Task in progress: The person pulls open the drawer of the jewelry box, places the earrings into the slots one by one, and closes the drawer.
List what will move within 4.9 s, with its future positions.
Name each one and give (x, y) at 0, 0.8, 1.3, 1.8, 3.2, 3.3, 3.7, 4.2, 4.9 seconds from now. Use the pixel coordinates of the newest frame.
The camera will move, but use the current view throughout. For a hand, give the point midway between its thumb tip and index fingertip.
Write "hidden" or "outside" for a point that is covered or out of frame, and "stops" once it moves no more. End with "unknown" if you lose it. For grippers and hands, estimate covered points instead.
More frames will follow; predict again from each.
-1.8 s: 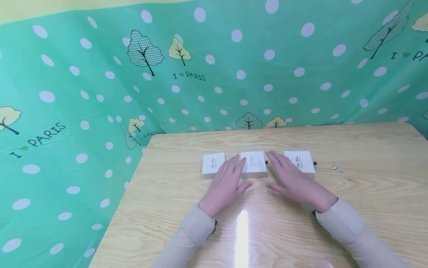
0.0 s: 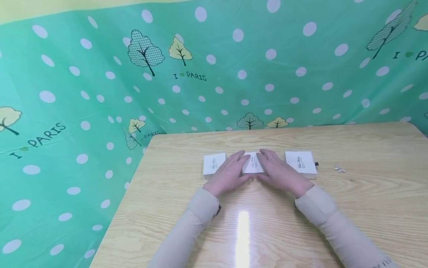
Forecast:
white jewelry box with drawer: (253, 164) (254, 165) (254, 166) (255, 168) (259, 187) stops
left hand: (250, 166) (249, 167) (249, 168) (249, 171) (253, 191) (253, 193) (253, 194) (254, 192) (256, 190)
right hand: (254, 165) (256, 166) (256, 167) (257, 169) (262, 191) (263, 192) (263, 192) (266, 178) (272, 186)

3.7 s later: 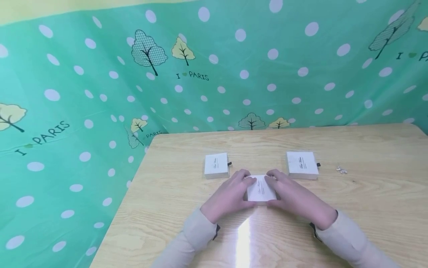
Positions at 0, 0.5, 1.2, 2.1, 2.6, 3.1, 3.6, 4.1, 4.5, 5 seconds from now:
white jewelry box with drawer: (261, 189) (262, 189) (262, 189) (263, 189) (263, 189) (266, 189) (270, 189) (272, 189) stops
right hand: (264, 192) (267, 178) (273, 186) (274, 194) (277, 194) (286, 194) (294, 195) (297, 194) (300, 196) (301, 193)

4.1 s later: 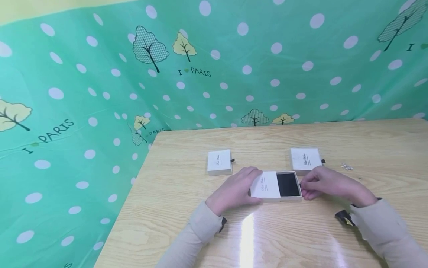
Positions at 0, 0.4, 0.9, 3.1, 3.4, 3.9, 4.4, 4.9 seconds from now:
right hand: (301, 192) (303, 193) (305, 191) (350, 160) (348, 163) (344, 167) stops

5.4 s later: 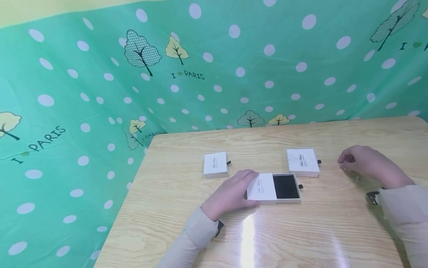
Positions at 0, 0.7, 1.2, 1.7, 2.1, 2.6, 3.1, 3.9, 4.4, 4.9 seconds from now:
small silver earring: (340, 164) (342, 157) (340, 155) (336, 154) (323, 157) (300, 168) (290, 177) (284, 185) stops
right hand: (342, 167) (345, 159) (343, 157) (336, 155) (324, 160) (301, 172) (290, 180) (284, 187) stops

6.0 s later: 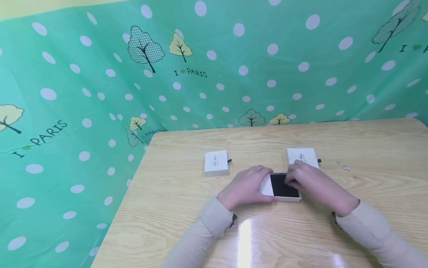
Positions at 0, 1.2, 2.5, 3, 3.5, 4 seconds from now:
right hand: (287, 188) (291, 186) (304, 170) (320, 165) (331, 163) (336, 165)

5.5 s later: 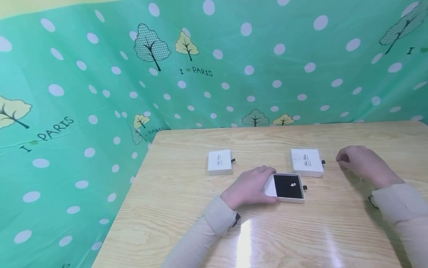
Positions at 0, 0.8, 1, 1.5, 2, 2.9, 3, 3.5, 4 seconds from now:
small silver earring: (339, 162) (339, 160) (340, 160) (339, 157) (338, 159) (328, 160) (326, 160) (315, 162) (304, 168)
right hand: (341, 164) (341, 162) (342, 162) (341, 159) (341, 162) (329, 163) (327, 164) (317, 167) (305, 171)

